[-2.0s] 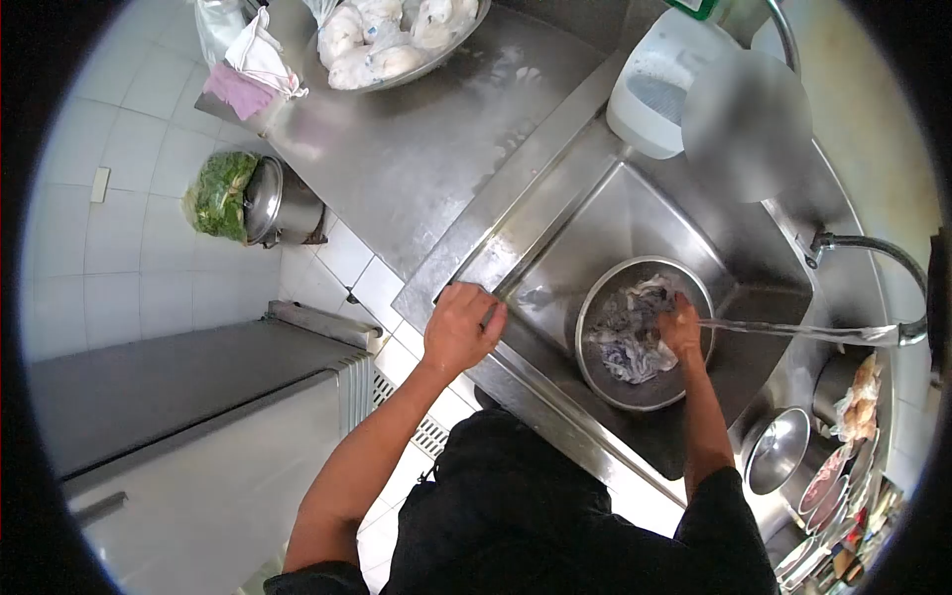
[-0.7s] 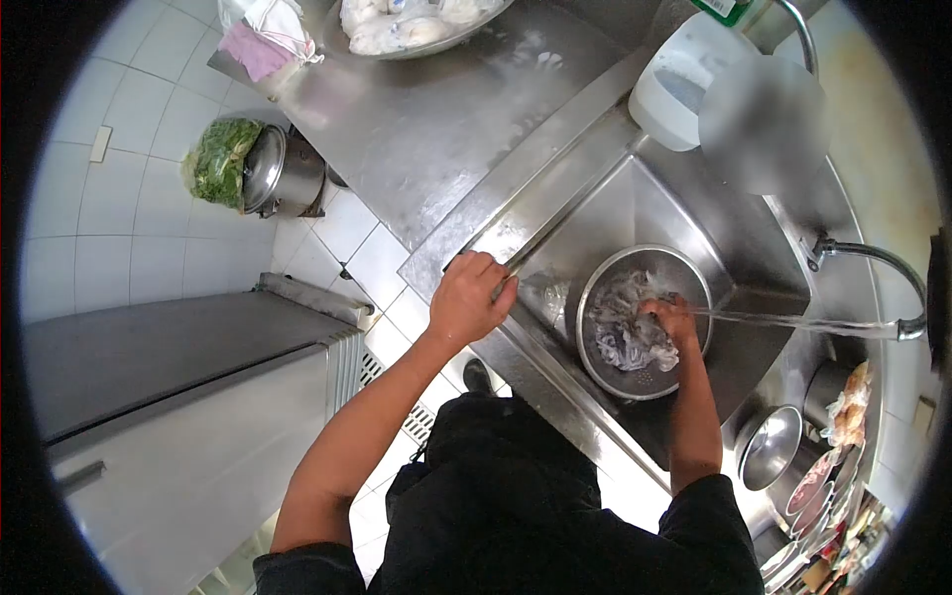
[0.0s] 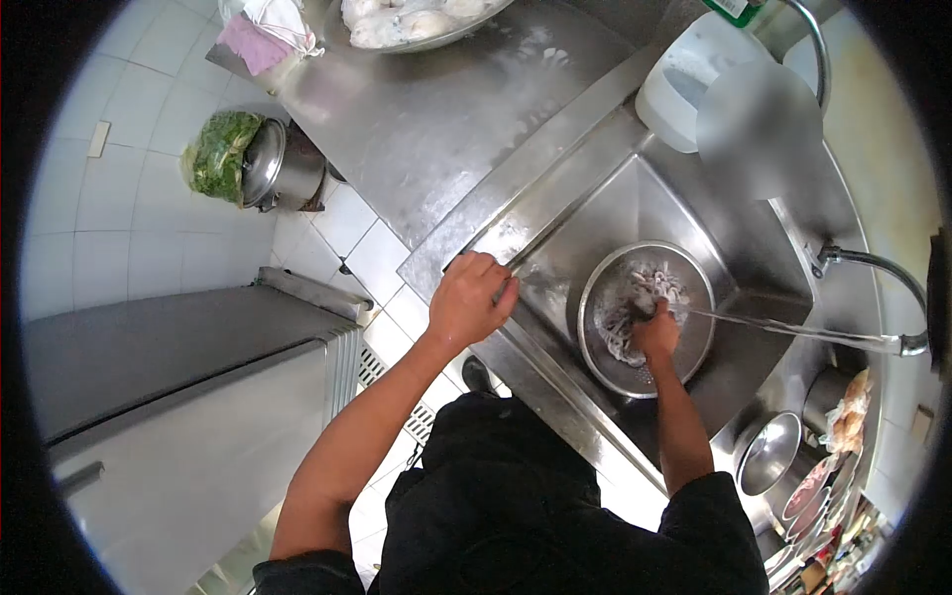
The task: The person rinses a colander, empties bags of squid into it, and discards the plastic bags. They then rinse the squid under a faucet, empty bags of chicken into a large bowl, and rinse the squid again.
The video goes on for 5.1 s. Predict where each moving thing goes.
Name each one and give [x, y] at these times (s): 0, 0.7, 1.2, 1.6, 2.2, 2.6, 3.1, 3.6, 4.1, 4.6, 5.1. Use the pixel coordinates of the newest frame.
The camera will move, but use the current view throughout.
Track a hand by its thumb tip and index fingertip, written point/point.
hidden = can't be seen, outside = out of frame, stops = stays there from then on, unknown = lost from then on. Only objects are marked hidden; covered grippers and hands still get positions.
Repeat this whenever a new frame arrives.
small steel colander: [646, 320] [647, 314] [648, 306] [640, 303] [638, 301] [637, 298] [640, 305] [640, 296] stops
pile of squid strips: [638, 309] [648, 306] [636, 301] [625, 298] [623, 299] [620, 300] [628, 301] stops
right hand: [637, 324]/[657, 305] [611, 306]/[643, 289] [653, 309]/[664, 283] [647, 302]/[659, 281] [659, 307]/[661, 291] [638, 291]/[651, 264] [628, 328]/[643, 297] [644, 301]/[646, 284] [673, 295]/[675, 278] [621, 316]/[633, 296] [672, 303]/[675, 296]

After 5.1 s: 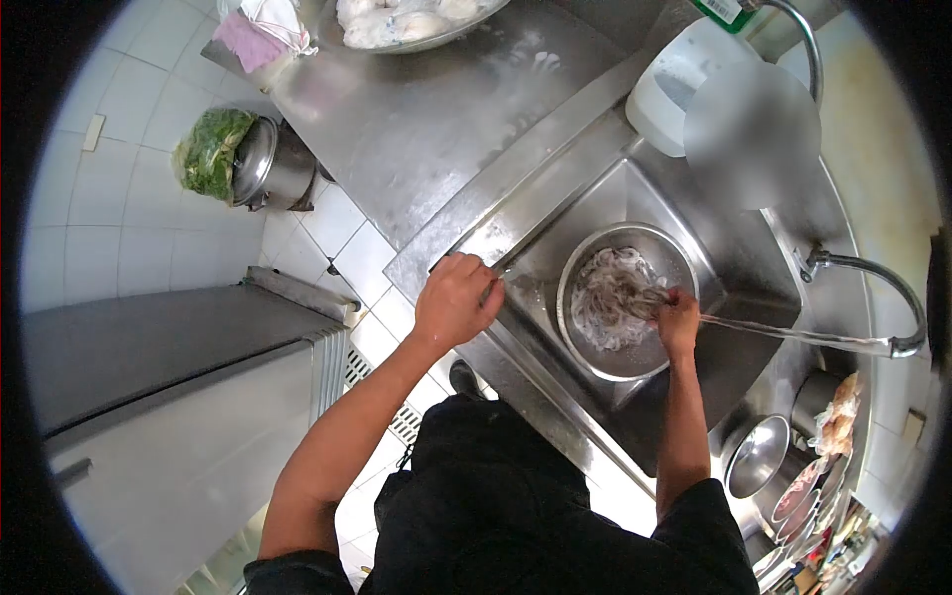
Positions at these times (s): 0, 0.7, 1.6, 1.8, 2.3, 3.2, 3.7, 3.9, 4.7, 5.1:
left hand: [498, 284]/[490, 285] [498, 286]/[492, 283] [499, 283]/[493, 281] [497, 286]/[491, 285] [497, 285]/[491, 282] [496, 286]/[491, 282] [494, 287]/[486, 288] [496, 290]/[489, 288] [446, 181]/[431, 155] [357, 42]/[329, 53]
right hand: [659, 307]/[662, 300] [598, 290]/[606, 276] [624, 289]/[649, 279] [647, 299]/[658, 289] [629, 307]/[638, 313] [628, 327]/[637, 328] [588, 310]/[612, 279] [600, 302]/[616, 286] [650, 327]/[651, 319] [631, 320]/[629, 318]

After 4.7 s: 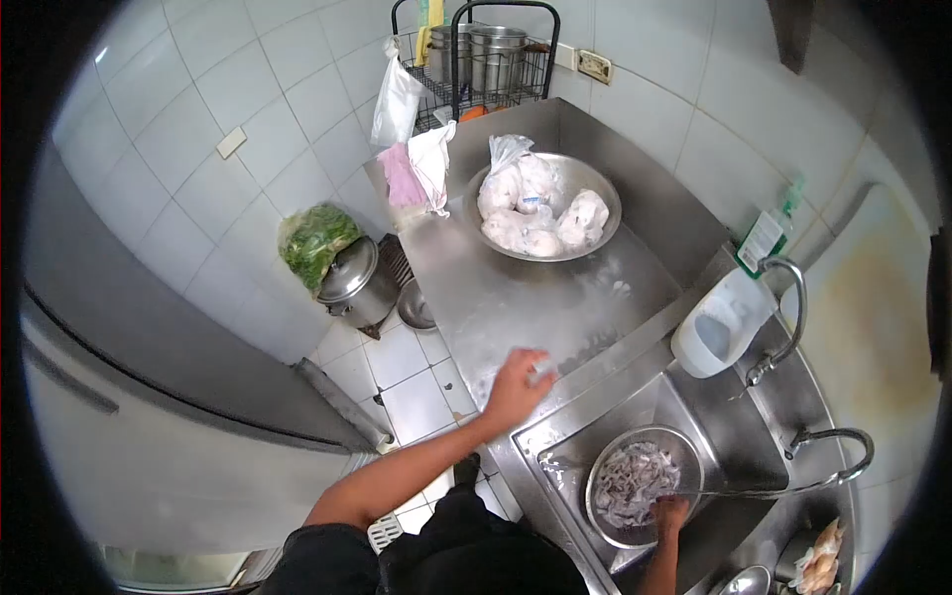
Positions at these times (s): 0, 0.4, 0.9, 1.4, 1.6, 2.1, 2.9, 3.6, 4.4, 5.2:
large perforated steel bowl: [543, 205] [543, 208] [528, 223] [498, 258] [496, 253] [492, 248] stops
clear plastic food bag: [583, 217] [583, 217] [583, 217] [583, 217] [583, 217] [583, 217] [583, 217] [557, 276] [551, 274] [542, 249]
pale piece of raw meat: hidden hidden hidden hidden hidden hidden hidden hidden [535, 255] [528, 229]
left hand: [552, 378]/[546, 357] [499, 237]/[472, 233] [472, 250]/[459, 241] [444, 293]/[446, 254] [462, 298]/[470, 274] [456, 288]/[470, 271] [469, 198]/[468, 182] [506, 231]/[524, 213] [547, 239]/[549, 241] [518, 224]/[528, 217]
right hand: [657, 504]/[659, 498] [646, 491]/[645, 490] [570, 336]/[577, 334] [521, 298]/[551, 292] [511, 283]/[555, 277] [516, 265]/[553, 269] [526, 321]/[554, 329] [525, 264]/[562, 269] [516, 258]/[545, 250] [533, 235]/[536, 234]

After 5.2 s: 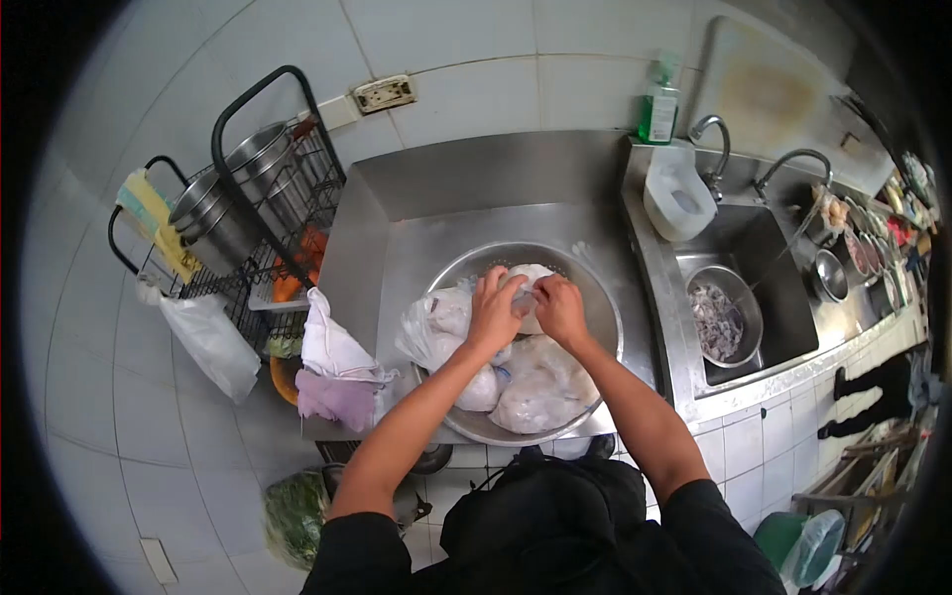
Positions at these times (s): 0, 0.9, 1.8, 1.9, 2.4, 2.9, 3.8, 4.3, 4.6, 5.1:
clear plastic food bag: [530, 297] [566, 331] [580, 299] [580, 298] [611, 279] [555, 326] [559, 337] [575, 332] [582, 288] [578, 350]
pale piece of raw meat: [530, 297] [576, 334] [567, 303] [563, 303] [591, 282] [548, 332] [551, 339] [553, 337] [542, 325] [542, 325]
bag of raw meat with blue label: [452, 314] [452, 314] [452, 314] [452, 314] [452, 314] [452, 314] [452, 314] [452, 314] [452, 314] [496, 324]
left hand: [521, 303]/[523, 288] [581, 276]/[564, 285] [556, 346]/[547, 340] [537, 350]/[529, 344] [576, 302]/[585, 304] [540, 339]/[545, 349] [564, 358]/[547, 334] [558, 330]/[541, 323] [535, 274]/[531, 273] [526, 302]/[524, 291]
right hand: [536, 296]/[535, 292] [573, 292]/[582, 286] [614, 252]/[612, 252] [621, 247]/[619, 246] [649, 248]/[647, 250] [570, 374]/[575, 356] [575, 372]/[578, 373] [629, 319]/[623, 329] [649, 279]/[626, 276] [576, 312]/[585, 314]

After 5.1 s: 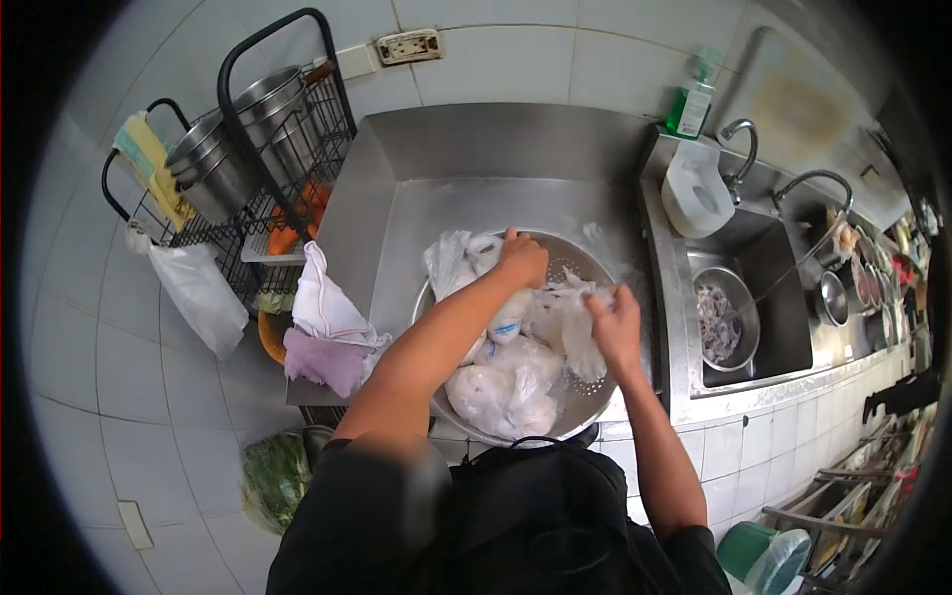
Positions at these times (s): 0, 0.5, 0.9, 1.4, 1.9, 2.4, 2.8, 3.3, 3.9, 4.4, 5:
clear plastic food bag: [585, 335] [557, 348] [578, 352] [604, 356] [587, 355] [565, 354] [672, 354] [794, 414] hidden hidden hidden
bag of raw meat with blue label: [500, 297] [494, 299] [510, 279] [564, 303] [531, 316] [506, 312] [506, 312] [506, 312] [506, 312] [506, 312] [523, 322]
left hand: [533, 277]/[532, 266] [512, 252]/[503, 253] [492, 208]/[489, 228] [474, 244]/[494, 248] [477, 285]/[486, 283] [557, 312]/[568, 314] [652, 377]/[653, 329] [797, 407]/[796, 405] [786, 372]/[783, 369] [508, 290]/[478, 284] [502, 281]/[484, 277]
right hand: [590, 295]/[598, 298] [540, 349]/[558, 328] [551, 285]/[530, 301] [593, 311]/[573, 307] [550, 339]/[557, 310] [572, 322]/[570, 304] [716, 298]/[706, 300] [801, 422]/[807, 416] unknown

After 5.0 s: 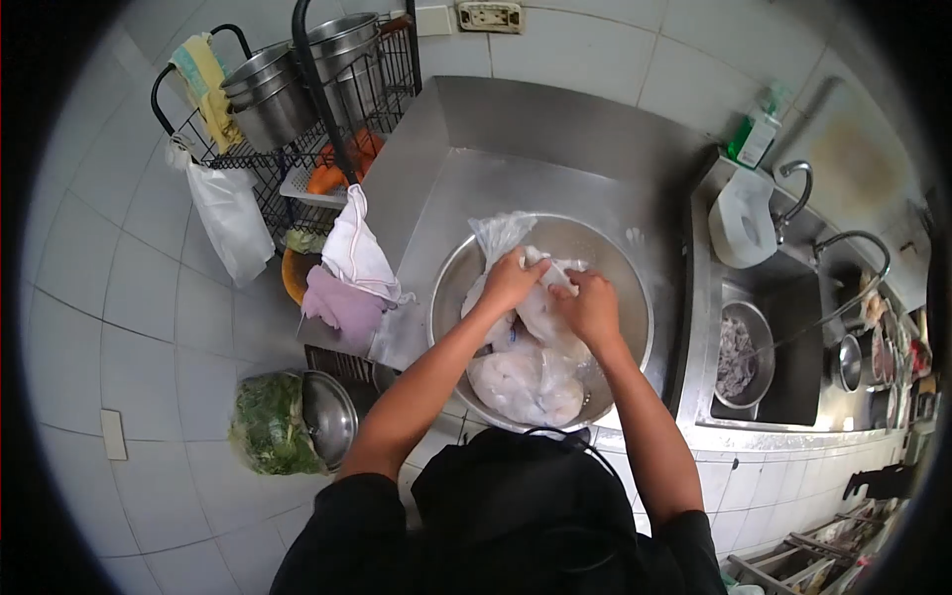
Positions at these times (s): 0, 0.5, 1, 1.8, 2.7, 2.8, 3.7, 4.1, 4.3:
bag of raw meat with blue label: [550, 309] [557, 317] [565, 321] [572, 313] [571, 328] [571, 328] [573, 323] [561, 322] [558, 322]
left hand: [539, 263]/[523, 255] [557, 258]/[554, 252] [578, 268]/[567, 277] [572, 272]/[554, 280] [567, 311]/[578, 302] [568, 310]/[578, 299] [566, 304]/[568, 298] [553, 304]/[561, 297] [542, 310]/[551, 302]
right hand: [558, 288]/[568, 275] [566, 278]/[567, 279] [581, 277]/[582, 279] [601, 283]/[607, 278] [588, 302]/[588, 301] [590, 299]/[589, 298] [586, 299]/[587, 300] [576, 298]/[575, 296] [578, 300]/[576, 297]

